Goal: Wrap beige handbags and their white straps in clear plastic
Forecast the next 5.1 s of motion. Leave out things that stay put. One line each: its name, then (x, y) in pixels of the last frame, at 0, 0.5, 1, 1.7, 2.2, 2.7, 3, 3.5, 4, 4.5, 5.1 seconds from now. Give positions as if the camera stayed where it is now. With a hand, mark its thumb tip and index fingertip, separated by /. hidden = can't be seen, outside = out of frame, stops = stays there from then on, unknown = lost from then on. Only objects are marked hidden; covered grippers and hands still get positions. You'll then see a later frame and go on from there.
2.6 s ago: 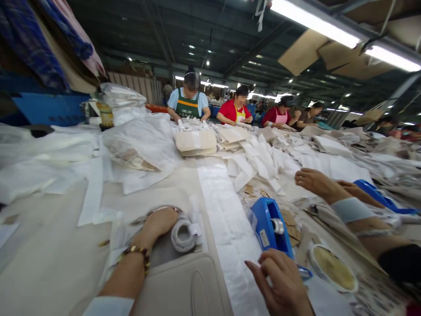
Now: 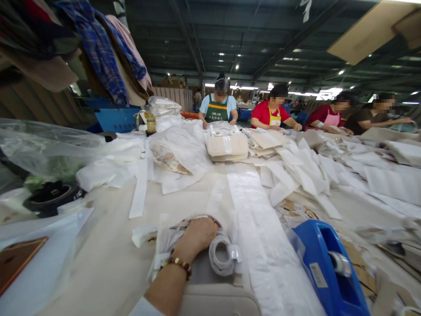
beige handbag with coiled white straps: (214, 298) (215, 268) (210, 295) outside stops
clear plastic strip: (217, 200) (211, 194) (218, 202) (208, 224) (191, 200) (189, 290) outside (192, 314) (196, 305) outside outside
left hand: (212, 227)/(213, 231) (209, 224)/(215, 220) (207, 225)/(213, 229) (203, 213)/(209, 215) (172, 203)/(170, 190) (182, 198)/(189, 201) (193, 200)/(199, 205) outside outside outside outside

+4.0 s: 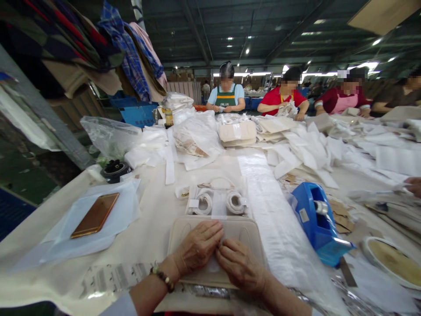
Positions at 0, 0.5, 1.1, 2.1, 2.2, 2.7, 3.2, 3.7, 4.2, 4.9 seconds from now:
clear plastic strip: (220, 219) (219, 233) (220, 236) (215, 265) (215, 267) (213, 268) (213, 269) (216, 239) (215, 246) (217, 243)
left hand: (214, 241)/(225, 234) (217, 240)/(226, 232) (218, 242)/(226, 232) (219, 249)/(224, 233) (219, 249)/(224, 233) (220, 255)/(224, 234) (220, 257)/(224, 235) (209, 259)/(216, 254) (205, 260)/(212, 257) (209, 260)/(217, 255)
right hand: (220, 258)/(215, 264) (236, 220)/(237, 217) (242, 219)/(241, 224) outside outside outside outside (214, 240)/(215, 249) (216, 235)/(222, 248) (223, 236)/(222, 225)

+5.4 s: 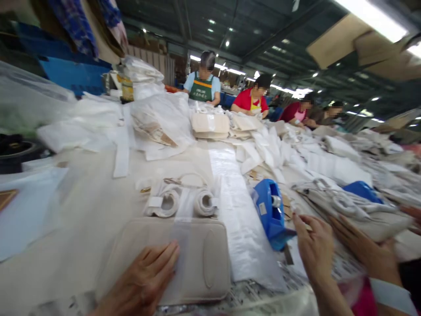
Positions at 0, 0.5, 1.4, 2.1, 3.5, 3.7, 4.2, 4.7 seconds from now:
left hand: (168, 268)/(184, 255) (169, 267)/(184, 254) (173, 271)/(183, 252) (176, 273)/(184, 250) (174, 276)/(182, 254) (174, 274)/(182, 254) (173, 276)/(181, 255) (178, 280)/(181, 255)
right hand: (297, 216)/(295, 221) (302, 228)/(298, 232) (207, 289)/(214, 304) (186, 226)/(186, 216) (296, 220)/(293, 225) (314, 244)/(310, 245) (293, 266)/(294, 273) (227, 293)/(228, 307)

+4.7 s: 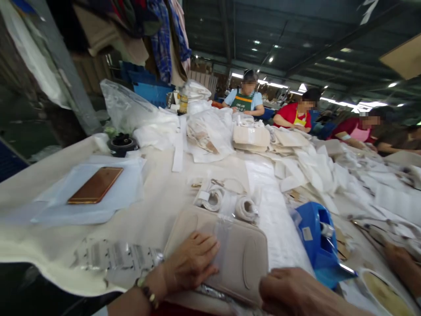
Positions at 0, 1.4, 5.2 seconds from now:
clear plastic strip: (222, 237) (222, 225) (216, 211)
left hand: (219, 267)/(223, 247) (215, 267)/(211, 262) (257, 239)/(261, 227)
right hand: (270, 293)/(271, 307) (224, 262)/(207, 243) outside/(398, 228)

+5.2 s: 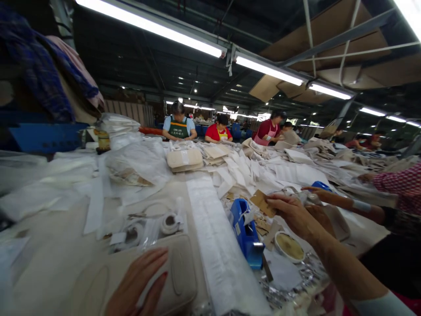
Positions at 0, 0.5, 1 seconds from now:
brown cardboard hang tag: (262, 203) (215, 249) (211, 262)
left hand: (170, 275)/(176, 256) (205, 288)/(207, 271) (177, 289)/(195, 282)
right hand: (264, 202)/(260, 202) (215, 250)/(210, 252) (212, 265)/(207, 260)

